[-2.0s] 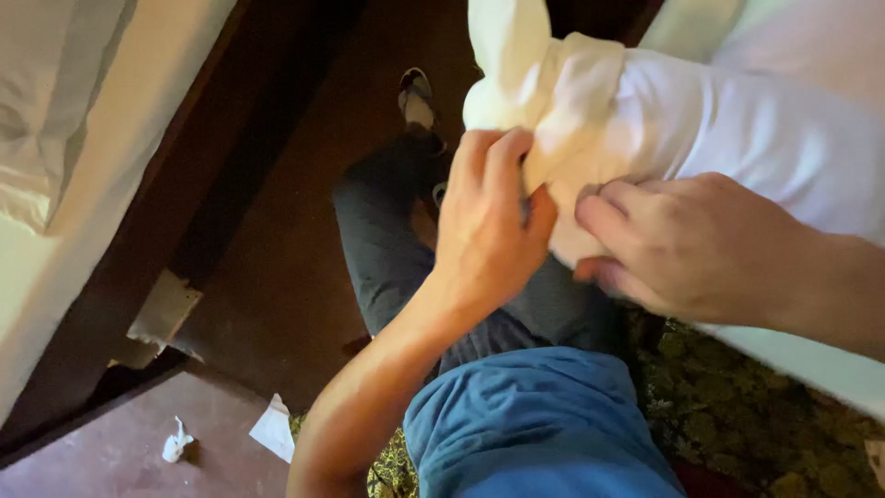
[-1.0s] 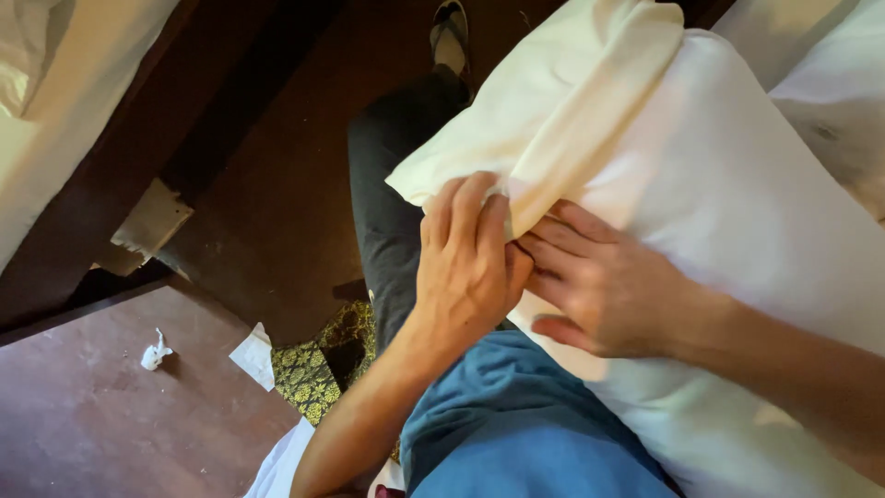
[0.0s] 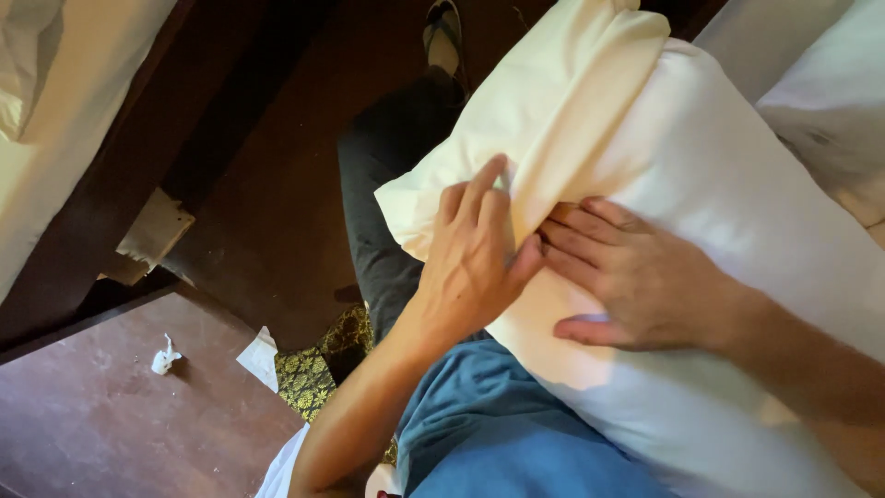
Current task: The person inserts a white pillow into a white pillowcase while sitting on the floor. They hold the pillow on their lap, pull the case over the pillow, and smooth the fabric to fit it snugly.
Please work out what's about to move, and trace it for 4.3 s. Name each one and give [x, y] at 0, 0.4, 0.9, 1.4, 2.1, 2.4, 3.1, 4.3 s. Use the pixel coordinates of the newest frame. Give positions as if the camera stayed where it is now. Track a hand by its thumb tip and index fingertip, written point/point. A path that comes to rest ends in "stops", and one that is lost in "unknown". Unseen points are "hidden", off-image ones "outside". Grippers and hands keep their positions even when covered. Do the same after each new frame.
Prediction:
white pillow: [705, 242] [713, 259] [714, 267] [729, 273] [729, 301] [716, 322] [713, 323] [697, 331]
cream-white pillowcase: [532, 125] [528, 134] [526, 126] [533, 130] [541, 148] [526, 143] [535, 141] [518, 124]
left hand: [536, 239]/[507, 192] [551, 268]/[552, 237] [569, 185]/[553, 122] [587, 198]/[552, 120] [612, 220]/[618, 188] [636, 170]/[603, 142] [670, 176]/[654, 162] [656, 172]/[636, 157]
right hand: [553, 329]/[542, 243] [533, 334]/[540, 273] [525, 336]/[510, 263] [547, 328]/[555, 302] [567, 306]/[578, 257] [615, 292]/[621, 187] [693, 225]/[687, 209] [638, 267]/[618, 210]

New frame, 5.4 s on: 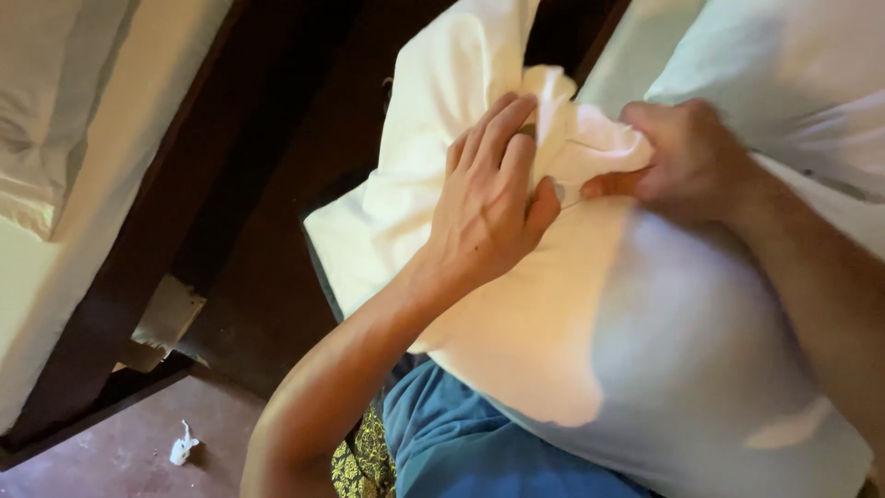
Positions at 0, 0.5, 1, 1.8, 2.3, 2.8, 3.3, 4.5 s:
white pillow: [636, 297] [719, 78] [681, 206] [605, 206] [564, 213] [539, 233] [554, 230] [603, 206]
cream-white pillowcase: [429, 152] [450, 58] [423, 153] [438, 169] [457, 170] [443, 177] [444, 176] [446, 161]
left hand: [548, 179]/[536, 139] [532, 166]/[493, 126] [489, 194]/[440, 133] [458, 278]/[437, 244] [372, 297]/[360, 290] [341, 258]/[338, 271] [339, 256]/[334, 270] [503, 251]/[463, 181]
right hand: [589, 198]/[634, 156] [644, 123]/[695, 140] [550, 325]/[551, 295] [501, 335]/[489, 266] [473, 296]/[429, 267] [442, 306]/[440, 300] [454, 323]/[450, 305] [543, 348]/[519, 281]

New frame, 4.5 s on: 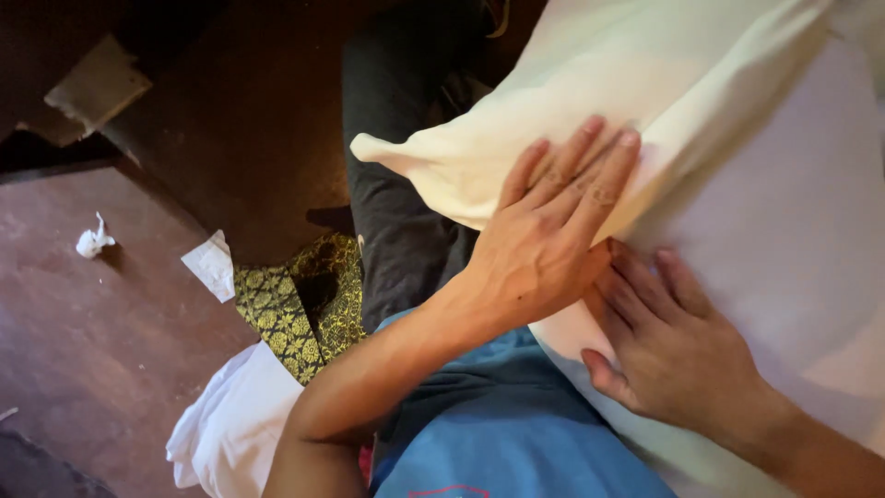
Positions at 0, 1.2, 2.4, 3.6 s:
white pillow: [740, 242] [747, 293] [722, 314] [692, 333]
cream-white pillowcase: [608, 104] [631, 136] [600, 137] [598, 121]
left hand: [600, 236]/[628, 142] [689, 269]/[699, 231] [733, 191]/[720, 160] [765, 138]/[730, 101]
right hand: [581, 347]/[591, 272] [596, 325]/[612, 273] [731, 312]/[734, 229] [736, 279]/[755, 189]

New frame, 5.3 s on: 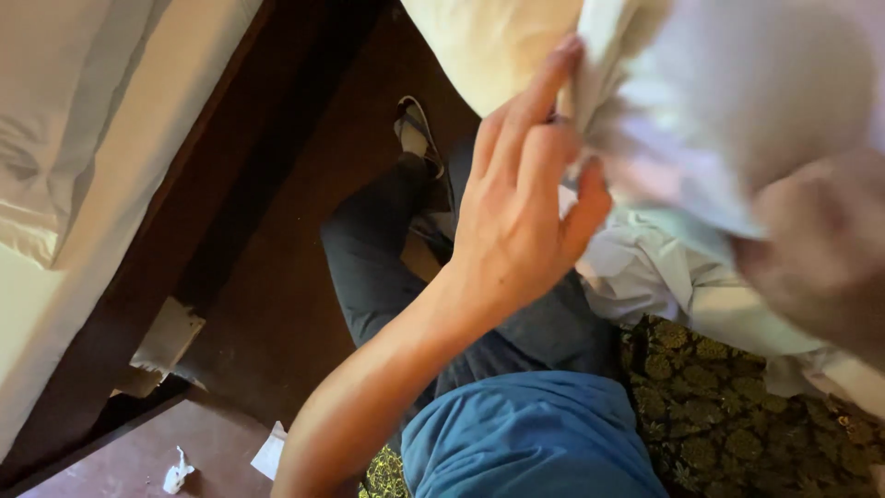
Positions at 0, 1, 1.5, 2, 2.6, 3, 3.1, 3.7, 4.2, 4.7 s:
white pillow: [747, 111] [685, 242] [664, 243] [669, 260] [667, 291] [677, 301] [679, 300] [661, 315] [656, 318] [648, 339]
cream-white pillowcase: [519, 48] [480, 155] [465, 164] [479, 164] [484, 178] [487, 184] [484, 187] [465, 188] [473, 194] [461, 193]
left hand: [592, 162]/[577, 156] [509, 296]/[500, 260] [487, 298]/[473, 276] [521, 278]/[513, 240] [547, 274]/[520, 231] [589, 249]/[581, 214] [601, 272]/[594, 241] [599, 184]/[560, 145] [628, 205]/[607, 187] [639, 168]/[610, 147]
right hand: [691, 214]/[773, 245] [539, 363]/[522, 276] [514, 354]/[495, 287] [554, 391]/[522, 303] [626, 362]/[569, 285] [569, 366]/[582, 305] [562, 372]/[561, 305] [607, 327]/[577, 236] [656, 276]/[648, 240] [646, 289]/[624, 217]

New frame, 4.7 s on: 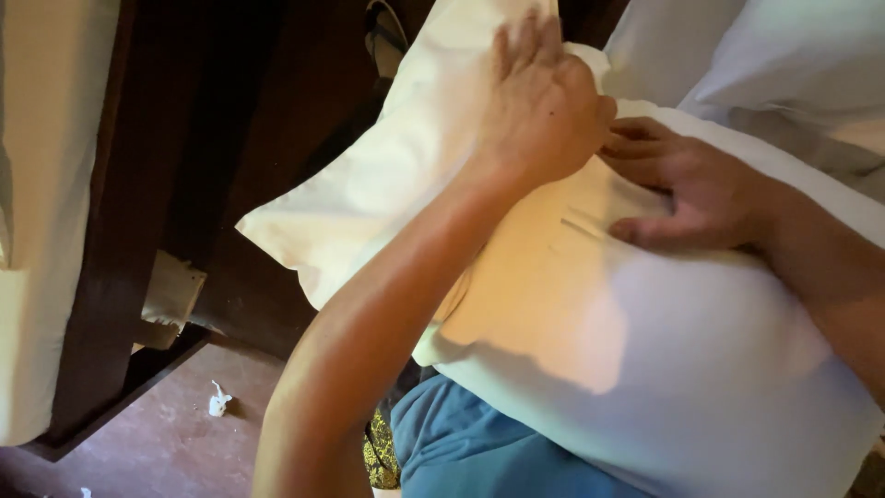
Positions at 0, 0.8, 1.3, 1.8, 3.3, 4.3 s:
white pillow: [629, 290] [656, 259] [716, 81] [638, 188] [576, 188] [601, 216]
cream-white pillowcase: [415, 159] [426, 149] [410, 35] [373, 133] [370, 182] [409, 161]
left hand: [605, 105]/[571, 83] [634, 141]/[608, 114] [583, 134]/[554, 141] [452, 230]/[426, 175] [474, 259]/[470, 245] [576, 173]/[567, 129]
right hand: [623, 238]/[594, 161] [675, 147]/[698, 110] [682, 226]/[650, 184] [602, 343]/[555, 219] [515, 323]/[504, 245] [550, 295]/[544, 223]

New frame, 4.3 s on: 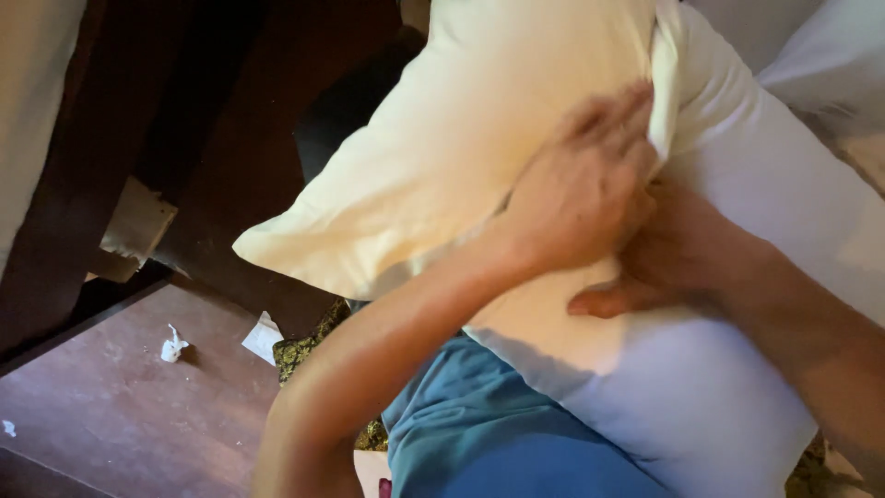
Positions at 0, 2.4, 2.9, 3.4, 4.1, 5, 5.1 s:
white pillow: [650, 235] [774, 131] [687, 200] [626, 174] [604, 180] [491, 196] [487, 199]
cream-white pillowcase: [477, 138] [573, 11] [460, 61] [428, 77] [400, 59] outside outside
left hand: [649, 188]/[649, 143] [634, 128]/[636, 27] [489, 202]/[482, 132] [487, 207]/[489, 158] [423, 159]/[407, 128] [366, 72]/[354, 40] [364, 87]/[355, 70]
right hand: [583, 303]/[587, 230] [722, 276]/[772, 297] [609, 328]/[571, 192] [535, 152]/[523, 122] [779, 96]/[735, 119] [437, 217]/[421, 106] [407, 213]/[396, 106]

